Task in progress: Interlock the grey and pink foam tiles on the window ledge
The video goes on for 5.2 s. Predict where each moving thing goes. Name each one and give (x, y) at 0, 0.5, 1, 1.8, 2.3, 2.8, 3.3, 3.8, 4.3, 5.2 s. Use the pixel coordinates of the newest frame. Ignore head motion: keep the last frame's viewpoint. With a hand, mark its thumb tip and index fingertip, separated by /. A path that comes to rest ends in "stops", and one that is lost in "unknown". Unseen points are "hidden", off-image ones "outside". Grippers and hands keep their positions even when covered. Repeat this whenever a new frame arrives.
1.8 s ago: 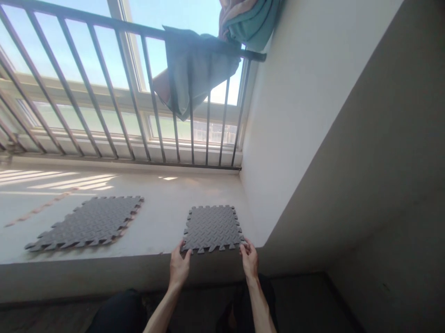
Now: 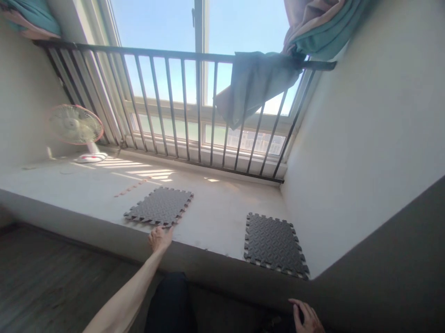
grey foam tile: (161, 205) (169, 209) (211, 246) (245, 234) (222, 226) stops
left hand: (171, 227)/(164, 228) (182, 227)/(178, 228) (217, 284)/(210, 277) (215, 260)/(209, 252) (199, 239)/(189, 233) (204, 237)/(195, 230) (217, 231)/(208, 219) (242, 260)/(246, 239) (239, 258)/(248, 244) (237, 271)/(240, 246)
right hand: (293, 303)/(290, 301) (283, 297)/(279, 293) (232, 269)/(239, 259) (276, 252)/(277, 245) (240, 250)/(247, 238) (245, 250)/(251, 242) (249, 233)/(250, 227) (248, 223)/(248, 215) (244, 222)/(247, 214) (242, 257)/(242, 241)

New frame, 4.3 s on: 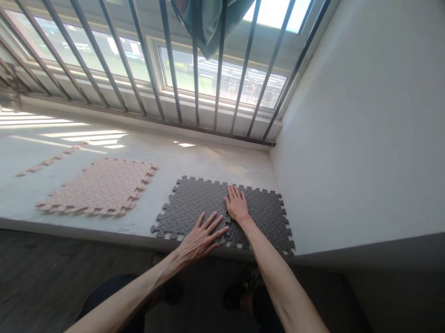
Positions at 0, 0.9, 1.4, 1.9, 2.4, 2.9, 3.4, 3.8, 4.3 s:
pink foam tile: (103, 185) (103, 185) (103, 185) (100, 185) (169, 212) (241, 186) (254, 174) stops
left hand: (217, 242)/(228, 226) (214, 256)/(217, 231) (152, 224)/(151, 211) (121, 208)/(117, 208) (192, 243)/(193, 236) (213, 199)/(206, 190) (238, 187)/(233, 179) (238, 184)/(234, 180) (251, 199)/(250, 186)
right hand: (225, 198)/(229, 187) (221, 242)/(221, 223) (222, 291)/(210, 278) unknown

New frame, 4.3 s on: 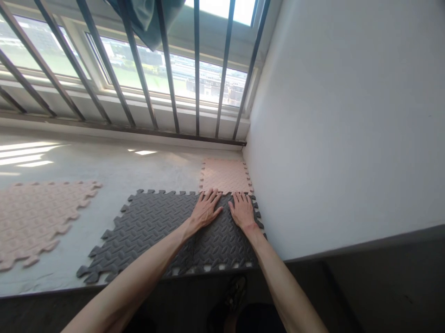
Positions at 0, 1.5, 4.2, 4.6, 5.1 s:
pink foam tile: (33, 219) (33, 219) (132, 224) (171, 180) (177, 173)
left hand: (223, 207)/(222, 193) (229, 210)/(225, 194) (48, 268)/(41, 263) (129, 208)/(124, 198) (148, 187)/(143, 181)
right hand: (231, 202)/(233, 193) (232, 203)/(241, 193) (152, 244)/(171, 222) (193, 197)/(203, 186) (195, 187)/(202, 180)

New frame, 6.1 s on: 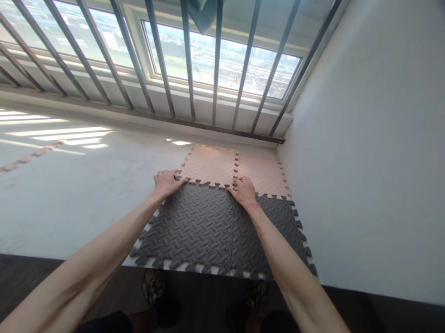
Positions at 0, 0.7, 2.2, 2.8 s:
left hand: (187, 178)/(178, 172) (202, 198)/(203, 182) (209, 198)/(209, 182) (212, 221)/(204, 199)
right hand: (228, 188)/(233, 181) (214, 203)/(219, 186) (223, 163)/(235, 155) (221, 203)/(233, 188)

